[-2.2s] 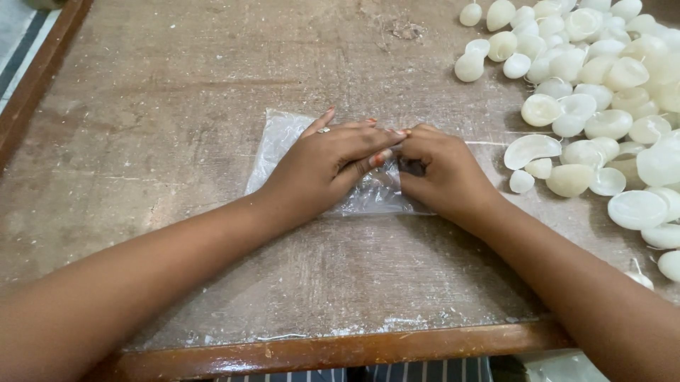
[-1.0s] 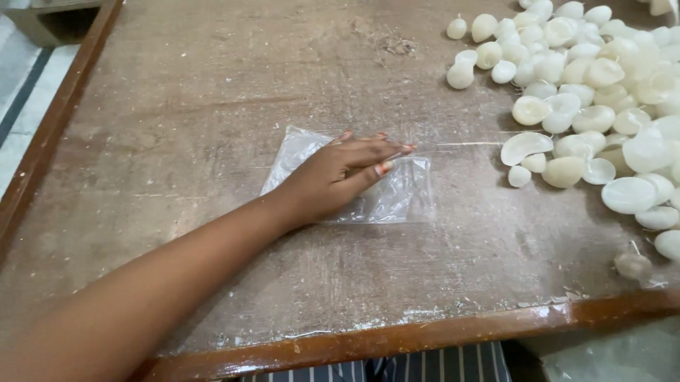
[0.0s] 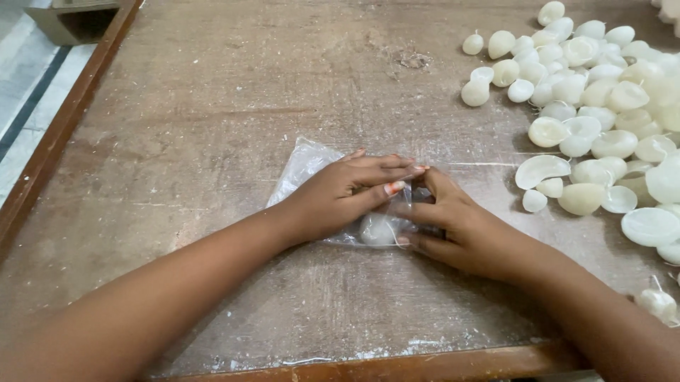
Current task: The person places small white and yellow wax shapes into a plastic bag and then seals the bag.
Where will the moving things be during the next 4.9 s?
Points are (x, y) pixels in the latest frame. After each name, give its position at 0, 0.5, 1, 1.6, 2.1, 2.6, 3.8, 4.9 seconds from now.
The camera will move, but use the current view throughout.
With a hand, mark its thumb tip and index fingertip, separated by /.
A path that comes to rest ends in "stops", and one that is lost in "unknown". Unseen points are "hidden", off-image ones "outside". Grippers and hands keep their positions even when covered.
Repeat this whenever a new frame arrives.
small clear plastic bag: (356, 218) (355, 217) (354, 216) (319, 188) (415, 179) (422, 149) (393, 195) (408, 173)
white round wax shape: (379, 228) (365, 227) (365, 227) hidden hidden (380, 222) (364, 156) hidden
yellow round wax shape: hidden hidden hidden hidden hidden (419, 222) (397, 155) hidden
left hand: (395, 188)/(418, 171) (397, 188)/(419, 169) (399, 190)/(420, 168) (383, 260)/(392, 239) (394, 182)/(391, 179) (353, 106)/(365, 98) (347, 231)/(341, 238) (392, 160)/(382, 154)
right hand: (404, 244)/(391, 211) (398, 241)/(400, 213) (398, 244)/(395, 213) (430, 198)/(403, 182) (465, 186)/(460, 172) (536, 78)/(535, 83) (459, 228)/(453, 224) (431, 208)/(442, 208)

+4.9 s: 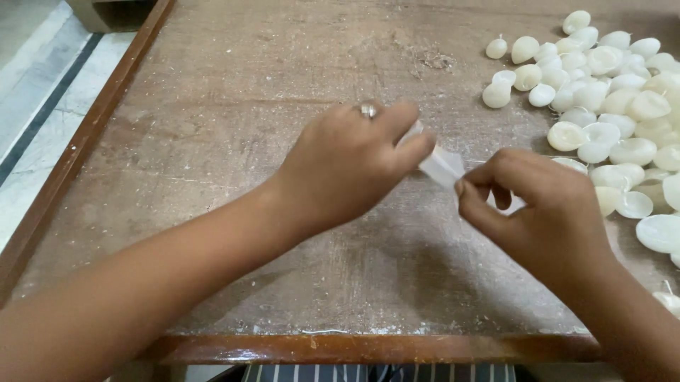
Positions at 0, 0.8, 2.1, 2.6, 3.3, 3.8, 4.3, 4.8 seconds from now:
small clear plastic bag: (438, 162) (419, 162) (418, 168) (429, 154) (421, 151) (433, 150) (426, 143) (417, 154)
white round wax shape: hidden hidden (427, 208) (430, 206) (431, 200) (440, 199) (440, 192) (428, 192)
yellow round wax shape: hidden (385, 193) (388, 201) (393, 195) (393, 196) (402, 193) (401, 188) (391, 185)
left hand: (424, 147)/(414, 141) (431, 126)/(491, 51) (426, 117)/(420, 103) (398, 101)/(402, 85) (413, 106)/(408, 97) (407, 96)/(405, 88) (403, 108)/(390, 103) (377, 115)/(388, 95)
right hand: (457, 201)/(469, 202) (470, 137)/(481, 93) (446, 110)/(454, 101) (462, 106)/(470, 99) (492, 99)/(494, 89) (508, 100)/(506, 90) (493, 113)/(499, 91) (481, 124)/(490, 99)

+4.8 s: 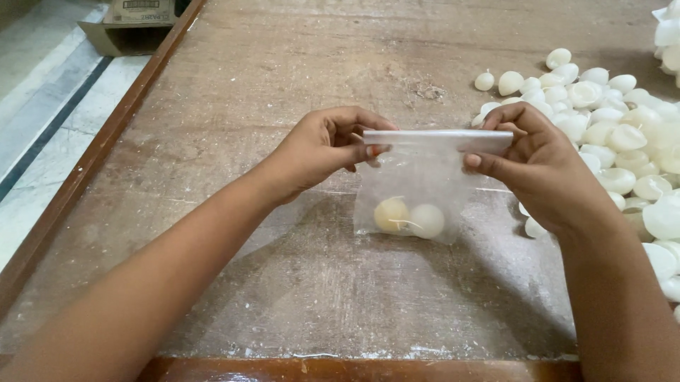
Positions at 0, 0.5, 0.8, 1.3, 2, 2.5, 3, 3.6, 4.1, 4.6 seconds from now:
small clear plastic bag: (414, 186) (408, 193) (406, 194) (402, 195) (398, 196) (395, 196) (394, 200) (400, 213) (399, 205) (400, 206)
white round wax shape: (426, 221) (422, 219) (422, 220) (421, 219) (415, 224) (412, 222) (411, 220) (415, 217) (414, 210) (413, 211)
yellow round wax shape: (391, 214) (389, 212) (388, 213) (386, 216) (380, 222) (379, 221) (379, 220) stops
left hand: (378, 150)/(387, 133) (357, 146)/(379, 151) (352, 143)/(376, 149) (393, 163)/(388, 153) (387, 166)/(385, 153) (385, 168)/(383, 151) (383, 178)/(384, 158) (372, 192)/(395, 187) (376, 193)/(374, 186) (389, 186)/(386, 175)
right hand: (472, 159)/(479, 138) (473, 166)/(452, 164) (482, 174)/(445, 159) (443, 168)/(440, 144) (461, 173)/(457, 161) (463, 174)/(463, 157) (425, 186)/(420, 154) (426, 193)/(412, 187) (417, 191)/(408, 185) (416, 190)/(417, 180)

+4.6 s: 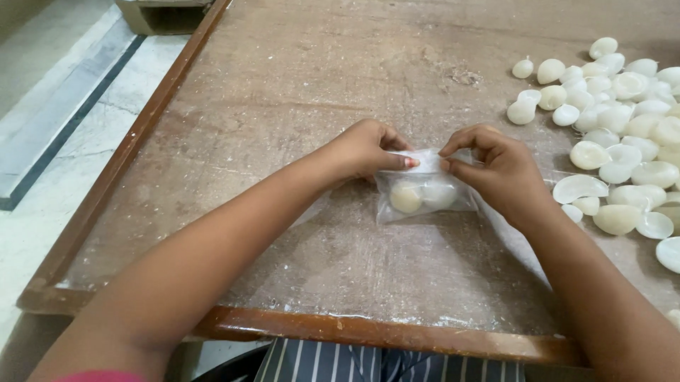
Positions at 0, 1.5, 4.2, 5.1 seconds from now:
small clear plastic bag: (425, 188) (126, 332) hidden hidden
yellow round wax shape: (405, 196) (112, 359) hidden hidden
larger clear plastic bag: hidden hidden outside (590, 287)
left hand: (415, 166)/(412, 155) (113, 334)/(111, 324) (346, 182)/(337, 189) (531, 262)/(541, 239)
right hand: (444, 172)/(445, 161) (358, 270)/(350, 256) outside unknown

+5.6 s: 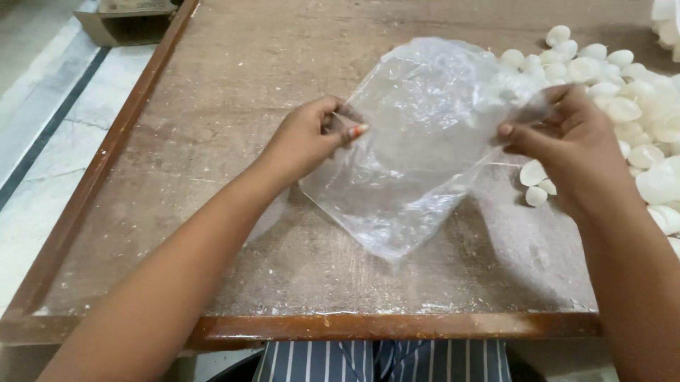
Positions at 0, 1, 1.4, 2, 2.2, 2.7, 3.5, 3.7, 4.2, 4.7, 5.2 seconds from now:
larger clear plastic bag: (414, 143) (342, 199) (330, 198) (312, 184) (313, 186) (318, 156) (309, 157) stops
curved white wax shape: (533, 172) (533, 172) (533, 172) (533, 172) (533, 172) (533, 172) (508, 164) (504, 165) (424, 168) (507, 172) (499, 154)
left hand: (364, 130)/(357, 128) (387, 227)/(395, 165) (341, 192)/(358, 140) (229, 224)/(228, 155) (259, 201)/(254, 133) (376, 232)/(396, 131) (364, 177)/(371, 141) (362, 175)/(372, 142) stops
right hand: (510, 123)/(521, 103) (431, 171)/(422, 180) (399, 211)/(402, 190) (391, 235)/(366, 157) (386, 227)/(379, 177) (384, 225)/(362, 165) (528, 165)/(508, 151) (510, 178)/(500, 149) (449, 156)/(445, 148) (521, 143)/(510, 142) (494, 106)/(481, 88)

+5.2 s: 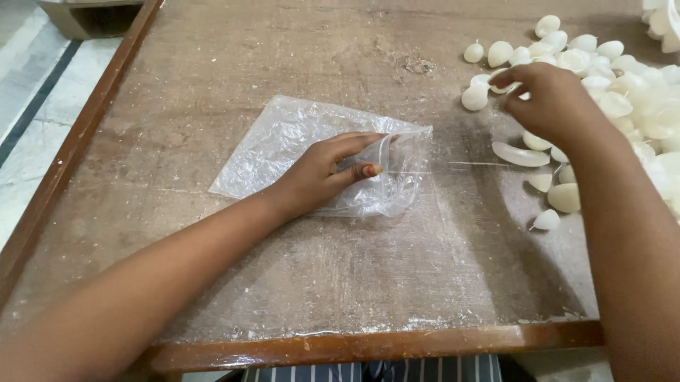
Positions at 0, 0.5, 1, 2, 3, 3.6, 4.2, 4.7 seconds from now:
larger clear plastic bag: (321, 157) (317, 155) (316, 159) (332, 151) (323, 158) (327, 156) (329, 157) (303, 154)
off-white round wax shape: (474, 98) (476, 123) hidden hidden hidden hidden hidden hidden
cream egg-shaped wax shape: (499, 53) (499, 53) (499, 53) (510, 49) (471, 146) (393, 162) (393, 162) hidden
cream dome wax shape: (565, 197) (565, 197) (565, 197) (565, 197) (565, 197) (514, 214) (388, 193) hidden
left hand: (380, 173)/(390, 141) (375, 172)/(389, 138) (382, 172)/(395, 140) (390, 171)/(407, 145) (384, 170)/(398, 140) (381, 166)/(393, 138) (387, 172)/(404, 139) (399, 243)/(400, 208)
right hand: (510, 103)/(497, 84) (473, 134)/(465, 113) (418, 158)/(414, 148) (501, 66)/(501, 39) (470, 153)/(470, 132) (491, 204)/(495, 185) (452, 141)/(449, 145) (436, 157)/(421, 144)

